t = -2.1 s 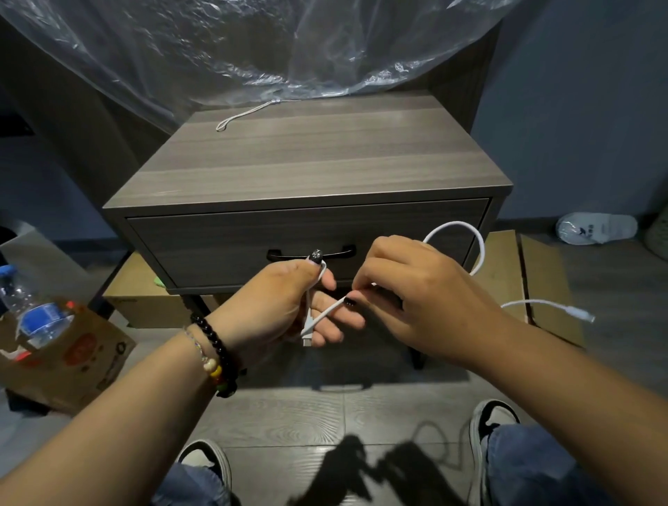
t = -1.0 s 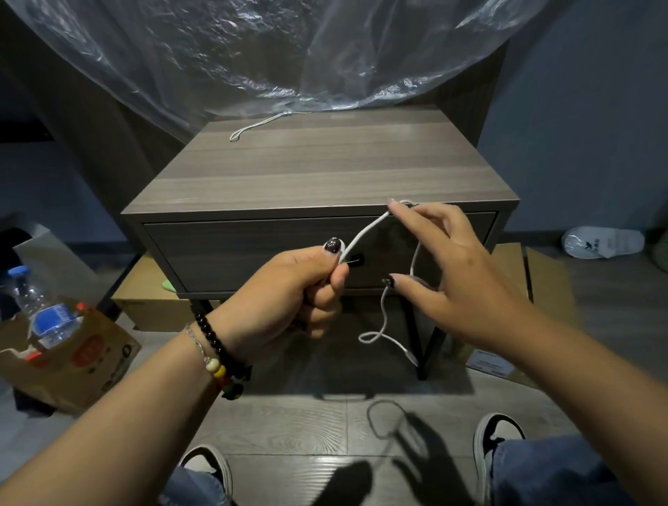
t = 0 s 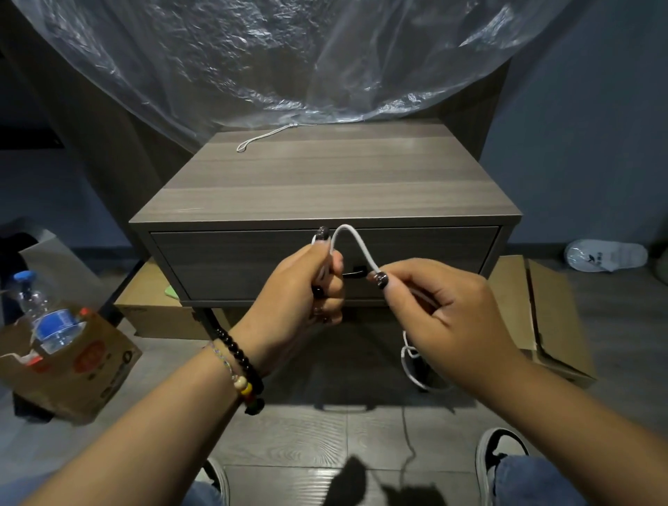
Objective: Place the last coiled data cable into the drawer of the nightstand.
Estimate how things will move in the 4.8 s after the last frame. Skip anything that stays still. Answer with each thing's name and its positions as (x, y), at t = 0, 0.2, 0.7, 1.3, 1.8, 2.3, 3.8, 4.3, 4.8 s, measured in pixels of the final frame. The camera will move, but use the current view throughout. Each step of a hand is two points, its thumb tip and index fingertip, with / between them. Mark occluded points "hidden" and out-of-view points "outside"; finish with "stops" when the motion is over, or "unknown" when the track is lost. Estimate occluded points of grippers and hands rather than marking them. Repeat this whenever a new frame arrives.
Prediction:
white data cable: (339, 230) (325, 246) (306, 250) (308, 258) (277, 286) (328, 325) (331, 286) (341, 303) (326, 276)
left hand: (332, 241)/(340, 267) (352, 242)/(345, 275) (303, 225)/(320, 233) (306, 225)/(319, 228) (288, 221)/(287, 224) (358, 291)/(354, 307) (332, 278)/(337, 302) (345, 263)/(356, 320) (319, 241)/(340, 282)
right hand: (385, 276)/(371, 280) (375, 289)/(361, 288) (359, 319)/(345, 322) (345, 346)/(307, 318) (399, 293)/(402, 304) (397, 274)/(398, 271) (400, 276)/(389, 283) (368, 310)/(369, 316) (359, 314)/(355, 338)

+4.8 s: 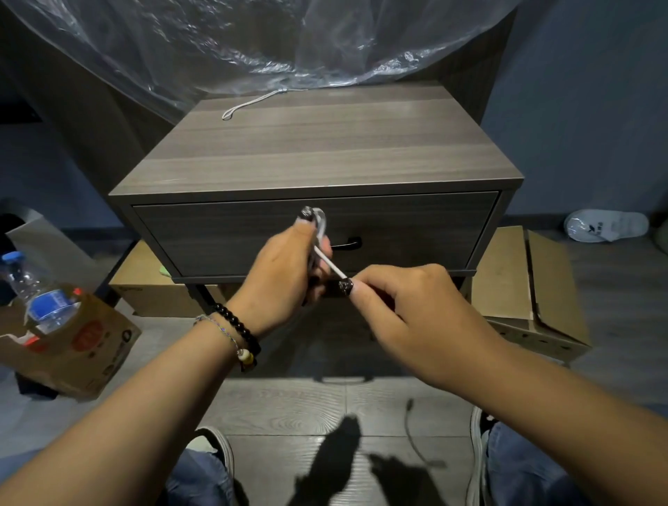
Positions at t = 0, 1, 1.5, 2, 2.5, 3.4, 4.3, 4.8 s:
white data cable: (316, 245) (254, 229) (281, 252) (327, 298) (343, 311) (352, 285) (339, 311) (327, 257)
left hand: (308, 209)/(331, 251) (250, 190)/(266, 204) (285, 197)/(299, 228) (354, 248)/(352, 298) (371, 271)/(396, 310) (370, 261)/(371, 303) (369, 275)/(356, 320) (329, 248)/(322, 285)
right hand: (350, 283)/(347, 308) (344, 289)/(365, 315) (399, 257)/(404, 262) (395, 251)/(399, 253) (391, 258)/(395, 257) (391, 267)/(375, 246) (365, 272)/(357, 260) (405, 229)/(397, 242)

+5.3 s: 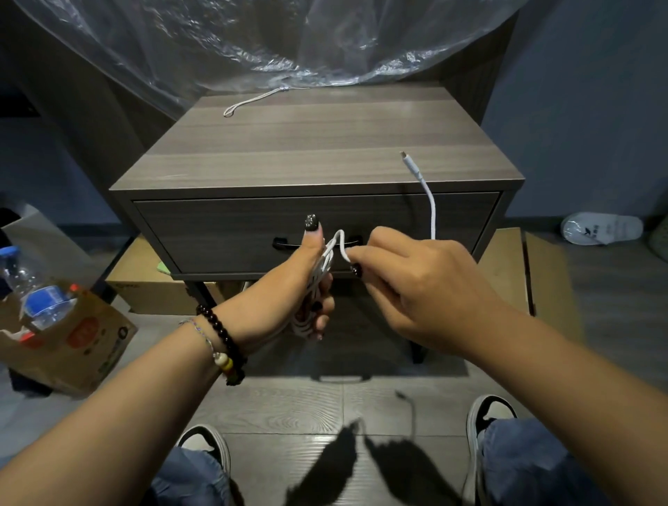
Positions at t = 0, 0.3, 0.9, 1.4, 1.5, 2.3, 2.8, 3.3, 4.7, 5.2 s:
white data cable: (319, 276) (316, 252) (303, 241) (282, 243) (279, 242) (294, 267) (320, 278) (343, 255) (91, 137) (137, 136)
thin white cord loop: (253, 99) (253, 99) (253, 99) (253, 99) (253, 99) (253, 99) (253, 99) (253, 99) (221, 107) (243, 92)
left hand: (325, 228)/(333, 290) (349, 238)/(334, 290) (290, 205)/(309, 234) (271, 195)/(290, 219) (264, 194)/(281, 219) (308, 218)/(309, 258) (334, 227)/(346, 264) (353, 263)/(350, 288) (119, 130)/(138, 134) (129, 111)/(150, 119)
right hand: (365, 270)/(352, 261) (362, 280)/(346, 268) (340, 287)/(318, 270) (334, 313)/(315, 302) (340, 319)/(318, 303) (371, 246)/(363, 232) (378, 243)/(372, 230) (376, 223)/(365, 225) (235, 114)/(231, 98) (215, 122)/(218, 122)

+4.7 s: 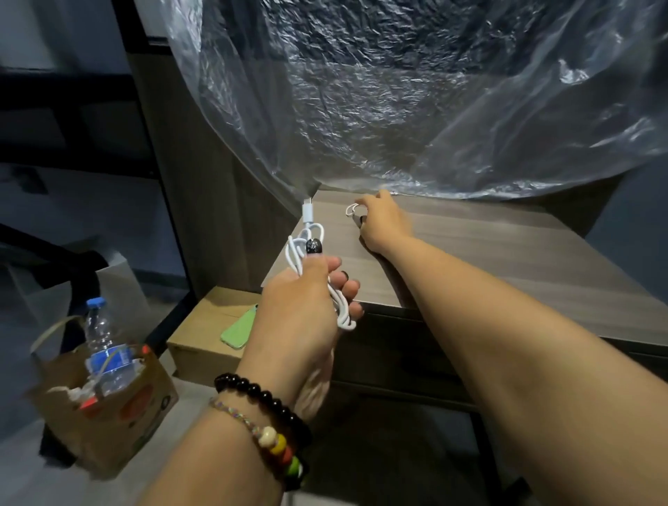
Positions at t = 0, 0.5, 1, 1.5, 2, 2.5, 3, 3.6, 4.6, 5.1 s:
white data cable: (301, 256) (361, 269) (323, 310) (334, 295) (390, 284) (456, 304) (506, 386) (508, 385) (532, 419) (524, 421)
thin white cord loop: (353, 210) (392, 207) (392, 223) (387, 224) (467, 245) (618, 402) (597, 401) (648, 464) (644, 480) (614, 415)
left hand: (322, 251)/(350, 261) (359, 245)/(382, 257) (320, 274)/(352, 295) (329, 261)/(355, 280) (403, 272)/(438, 300) (474, 305)/(497, 323) (505, 358)/(530, 395) (510, 364)/(533, 401) (528, 393)/(554, 439) (540, 422)/(544, 462)
right hand: (362, 216)/(358, 201) (355, 227)/(351, 224) (395, 266)/(391, 259) (391, 241)/(387, 247) (521, 257)/(505, 247) outside/(633, 345) (643, 357)/(612, 334) outside outside outside

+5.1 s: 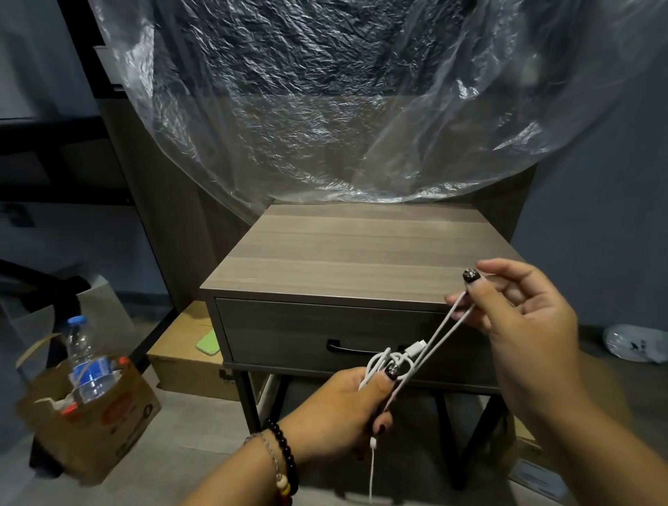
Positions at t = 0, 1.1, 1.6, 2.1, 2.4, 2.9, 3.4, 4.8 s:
white data cable: (382, 369) (328, 318) (361, 336) (387, 361) (377, 374) (387, 356) (404, 344) (377, 314)
thin white cord loop: (426, 353) (365, 327) (398, 338) (417, 297) (409, 295) (431, 289) (398, 305) (396, 339)
left hand: (393, 368)/(394, 398) (340, 311)/(354, 336) (367, 335)/(387, 359) (384, 339)/(419, 384) (383, 339)/(418, 398) (390, 355)/(392, 381) (393, 349)/(409, 379) (368, 308)/(382, 344)
right hand: (471, 280)/(477, 263) (395, 345)/(377, 369) (413, 317)/(407, 314) (401, 329)/(371, 322) (393, 339)/(381, 348) (414, 317)/(391, 326) (419, 337)/(422, 374) (424, 351)/(398, 365)

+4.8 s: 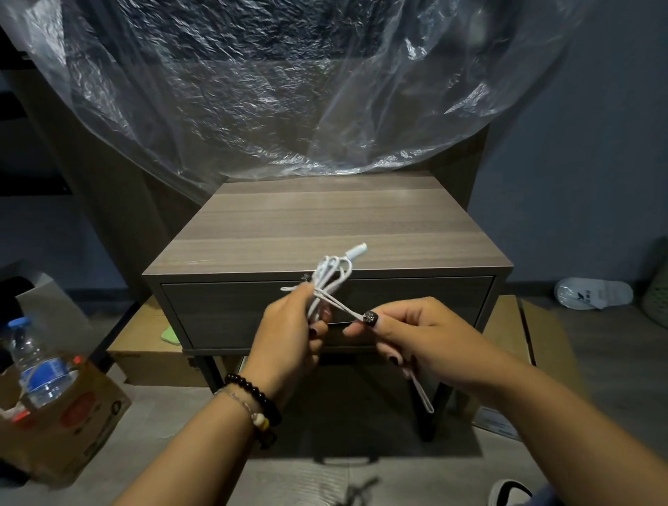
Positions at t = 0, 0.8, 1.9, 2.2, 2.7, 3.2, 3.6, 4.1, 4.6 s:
white data cable: (325, 284) (381, 410) (356, 401) (343, 398) (348, 398) (357, 406) (394, 431) (331, 306) (313, 311)
thin white cord loop: (344, 307) (375, 371) (364, 371) (355, 373) (362, 374) (369, 388) (387, 399) (356, 328) (347, 332)
left hand: (316, 279)/(331, 313) (391, 406)/(353, 419) (370, 401)/(334, 417) (359, 390)/(314, 411) (364, 396)/(321, 414) (366, 406)/(326, 419) (406, 436)/(363, 441) (319, 291)/(349, 346) (309, 304)/(325, 308)
right hand: (371, 315)/(347, 332) (363, 350)/(364, 342) (379, 356)/(370, 347) (371, 362)/(364, 353) (387, 365)/(365, 383) (375, 370)/(373, 377) (384, 362)/(377, 366) (386, 333)/(388, 370) (385, 354)/(400, 379)

